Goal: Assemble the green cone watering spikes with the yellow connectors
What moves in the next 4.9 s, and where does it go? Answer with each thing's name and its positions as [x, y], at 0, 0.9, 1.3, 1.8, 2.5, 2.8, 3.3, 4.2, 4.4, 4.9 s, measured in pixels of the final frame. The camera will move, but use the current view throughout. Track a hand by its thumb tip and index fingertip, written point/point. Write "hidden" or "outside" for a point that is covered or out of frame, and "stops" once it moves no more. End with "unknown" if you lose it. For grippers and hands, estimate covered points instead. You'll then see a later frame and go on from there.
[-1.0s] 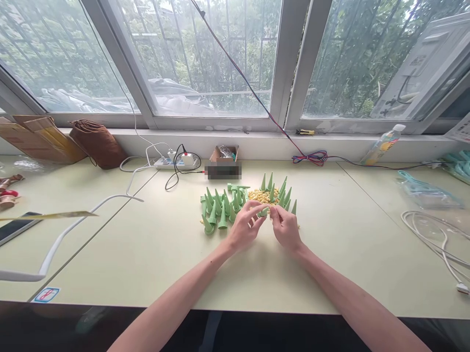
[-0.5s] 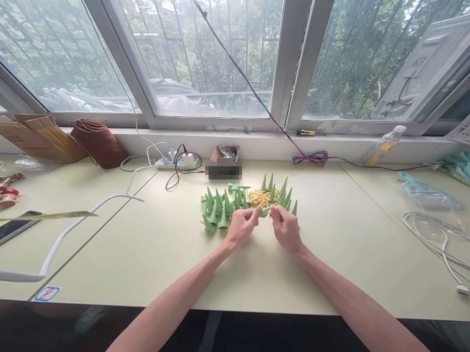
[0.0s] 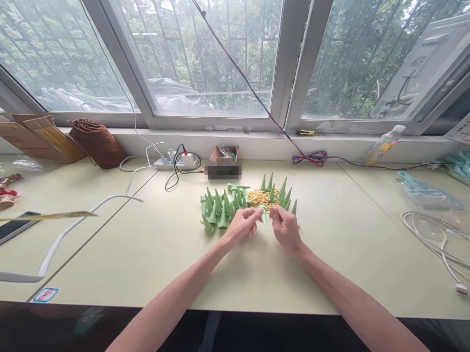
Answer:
left hand: [263, 209]/[262, 223] [264, 217]/[265, 206] [256, 204]/[257, 227] [263, 210]/[264, 217] [263, 209]/[262, 206] [257, 204]/[256, 229] [263, 210]/[263, 224] [266, 214]/[263, 208] [256, 203]/[259, 226] [259, 206]/[267, 227]

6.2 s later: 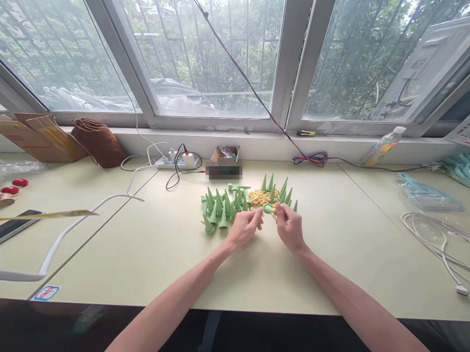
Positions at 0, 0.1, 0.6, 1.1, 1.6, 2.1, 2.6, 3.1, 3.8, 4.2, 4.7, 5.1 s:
green cone watering spike: [269, 209] [265, 210] [264, 220] [264, 216] [266, 212] [265, 217] [264, 212] [266, 215] stops
left hand: [264, 209]/[264, 226] [260, 205]/[265, 229] [265, 214]/[258, 226] [266, 220]/[269, 212] [264, 213]/[256, 207] [263, 209]/[265, 223] [267, 216]/[263, 224] [264, 220]/[270, 215] [263, 208]/[264, 229] [267, 217]/[260, 227] [268, 224]/[262, 218] [262, 220]/[267, 215]

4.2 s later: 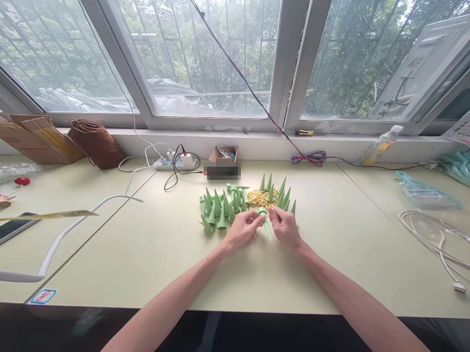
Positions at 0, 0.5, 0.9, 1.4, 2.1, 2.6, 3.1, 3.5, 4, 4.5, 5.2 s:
left hand: [266, 216]/[259, 227] [267, 224]/[261, 218] [261, 220]/[265, 215] [260, 208]/[260, 223] [266, 221]/[263, 224] [263, 221]/[268, 217] [259, 206]/[262, 224] [263, 210]/[264, 227] [262, 212]/[263, 220] [264, 218]/[261, 214] [259, 220]/[267, 214]

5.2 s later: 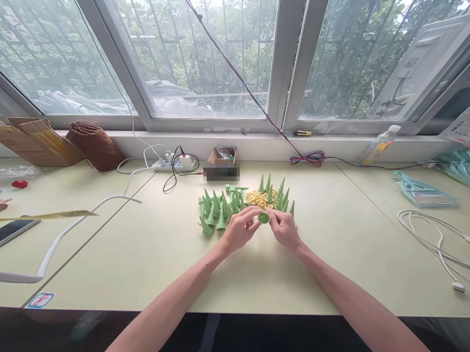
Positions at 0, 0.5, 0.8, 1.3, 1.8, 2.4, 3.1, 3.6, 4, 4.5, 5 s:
left hand: [258, 221]/[266, 215] [260, 212]/[256, 215] [260, 208]/[260, 231] [264, 216]/[262, 225] [267, 223]/[266, 224] [265, 219]/[261, 203] [266, 218]/[261, 228] [265, 225]/[264, 222] [261, 218]/[261, 208] [262, 214]/[264, 227] [267, 223]/[268, 226]

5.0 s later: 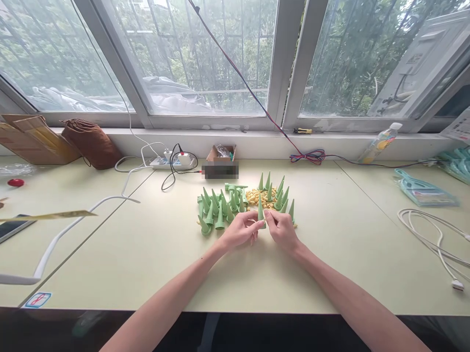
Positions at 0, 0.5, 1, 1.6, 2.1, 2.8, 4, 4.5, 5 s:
green cone watering spike: [261, 213] [259, 209] [256, 209] [255, 221] [256, 225] stops
left hand: [266, 222]/[267, 225] [262, 212]/[264, 220] [261, 212]/[260, 220] [260, 217]/[255, 222] [254, 211]/[252, 221] [250, 219]/[255, 219] [253, 213]/[254, 215] [258, 215]/[258, 214] [260, 213]/[261, 216]
right hand: [266, 212]/[273, 226] [260, 214]/[271, 225] [262, 211]/[269, 222] [265, 209]/[270, 221] [263, 213]/[265, 221] [264, 212]/[266, 220] [262, 213]/[264, 220] [259, 217]/[258, 216] [259, 215]/[257, 217]

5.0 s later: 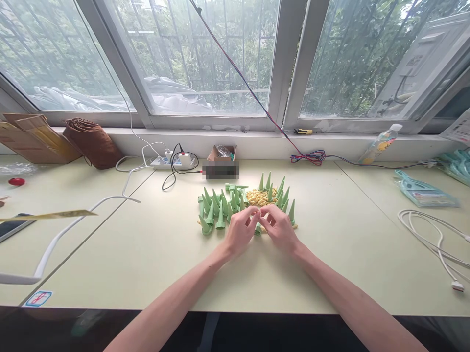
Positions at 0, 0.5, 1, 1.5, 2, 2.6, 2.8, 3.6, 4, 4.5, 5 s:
green cone watering spike: [258, 227] [258, 227] [258, 227] [258, 227] [258, 227] [258, 225] [258, 224] [258, 225] [257, 225] [255, 210] [258, 210]
small yellow connector: [264, 231] [264, 231] [264, 231] [264, 231] [264, 231] [264, 232] [264, 231] [264, 232] [263, 225] [262, 216] [265, 217]
small yellow connector: [259, 214] [258, 212] [259, 211] [265, 209] [265, 209] [266, 209] [266, 209] [266, 209] [265, 208] stops
left hand: [260, 213]/[261, 217] [258, 212]/[260, 215] [259, 211]/[259, 215] [257, 210]/[256, 212] [255, 210]/[250, 223] [263, 219]/[262, 217] [264, 221]/[261, 221] [264, 226]/[268, 220] [263, 227]/[268, 223] [260, 215]/[263, 207] [260, 214]/[262, 204]
right hand: [259, 216]/[258, 217] [260, 215]/[257, 215] [262, 214]/[260, 215] [269, 208]/[267, 210] [270, 208]/[268, 211] [269, 208]/[267, 211] [269, 209]/[267, 210] [268, 209]/[266, 210] [268, 209]/[267, 210] [271, 207]/[269, 205] [270, 208]/[266, 208]

